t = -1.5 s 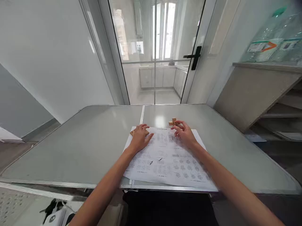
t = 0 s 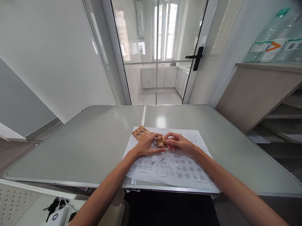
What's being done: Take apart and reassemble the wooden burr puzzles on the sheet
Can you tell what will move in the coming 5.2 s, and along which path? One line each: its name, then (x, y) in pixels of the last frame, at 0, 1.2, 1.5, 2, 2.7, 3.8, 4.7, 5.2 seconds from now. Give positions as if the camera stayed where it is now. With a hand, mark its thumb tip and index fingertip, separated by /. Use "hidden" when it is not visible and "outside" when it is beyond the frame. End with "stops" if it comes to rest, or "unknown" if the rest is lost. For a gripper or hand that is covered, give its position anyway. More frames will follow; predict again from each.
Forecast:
left hand: (165, 151)/(164, 137) (165, 151)/(164, 139) (165, 150)/(162, 139) (166, 147)/(161, 137) (166, 148)/(161, 138) (165, 147)/(161, 138) (164, 145)/(160, 138) (163, 143)/(161, 142)
right hand: (166, 141)/(165, 142) (166, 141)/(166, 142) (165, 141)/(163, 139) (167, 134)/(166, 139) (165, 139)/(167, 141) stops

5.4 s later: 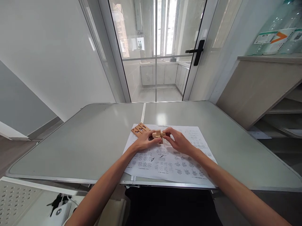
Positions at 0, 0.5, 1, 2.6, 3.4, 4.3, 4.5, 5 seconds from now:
light wooden burr puzzle: (158, 135) (158, 135) (158, 135) (159, 134) (152, 127) (156, 128) (158, 129) (160, 131)
light notched wooden piece: hidden hidden hidden hidden (162, 128) (158, 135) (160, 138) (160, 138)
left hand: (162, 139)/(161, 139) (163, 140)/(160, 140) (162, 137)/(160, 138) (156, 127)/(160, 137) (150, 122)/(154, 127) (154, 126)/(157, 130) (157, 128)/(157, 131) (159, 130)/(159, 131)

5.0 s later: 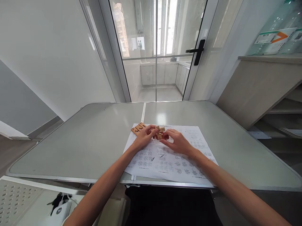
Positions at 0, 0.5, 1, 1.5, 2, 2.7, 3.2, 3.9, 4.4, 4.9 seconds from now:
light wooden burr puzzle: (160, 131) (160, 129) (160, 128) (160, 128) (162, 129) (160, 135) (160, 135) (158, 135) (157, 136) (155, 134)
left hand: (158, 130)/(159, 130) (159, 130)/(161, 131) (159, 130)/(159, 137) (158, 130)/(159, 138) (162, 133)/(159, 139) (162, 135)/(154, 143) (162, 138)/(153, 144) (160, 135)/(151, 142) (155, 131)/(151, 135) (158, 134)/(156, 136)
right hand: (160, 140)/(164, 141) (162, 137)/(166, 140) (163, 135)/(166, 139) (163, 136)/(167, 140) (163, 135)/(167, 140) (168, 131)/(168, 133) (168, 133)/(168, 133) (167, 134)/(166, 134) (164, 140)/(161, 136) (163, 143)/(156, 140)

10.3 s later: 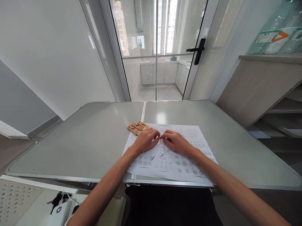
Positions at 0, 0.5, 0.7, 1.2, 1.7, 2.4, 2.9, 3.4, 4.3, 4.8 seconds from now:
left hand: (158, 137)/(158, 139) (158, 138)/(158, 139) (158, 137)/(158, 139) (159, 138)/(159, 139) (159, 138)/(158, 139) (159, 137)/(158, 139) (159, 138)/(158, 139) (159, 137)/(158, 139) (159, 137)/(158, 139) (155, 130)/(154, 131)

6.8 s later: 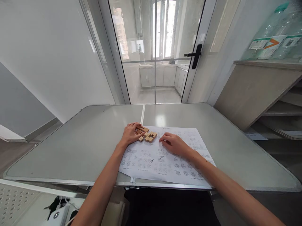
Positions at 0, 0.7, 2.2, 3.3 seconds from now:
set of brown notched wooden pieces: (141, 131) (137, 128) (137, 127) (146, 125)
left hand: (145, 132)/(142, 126) (144, 130)/(133, 124) (143, 129)/(135, 122) (152, 129)/(144, 119)

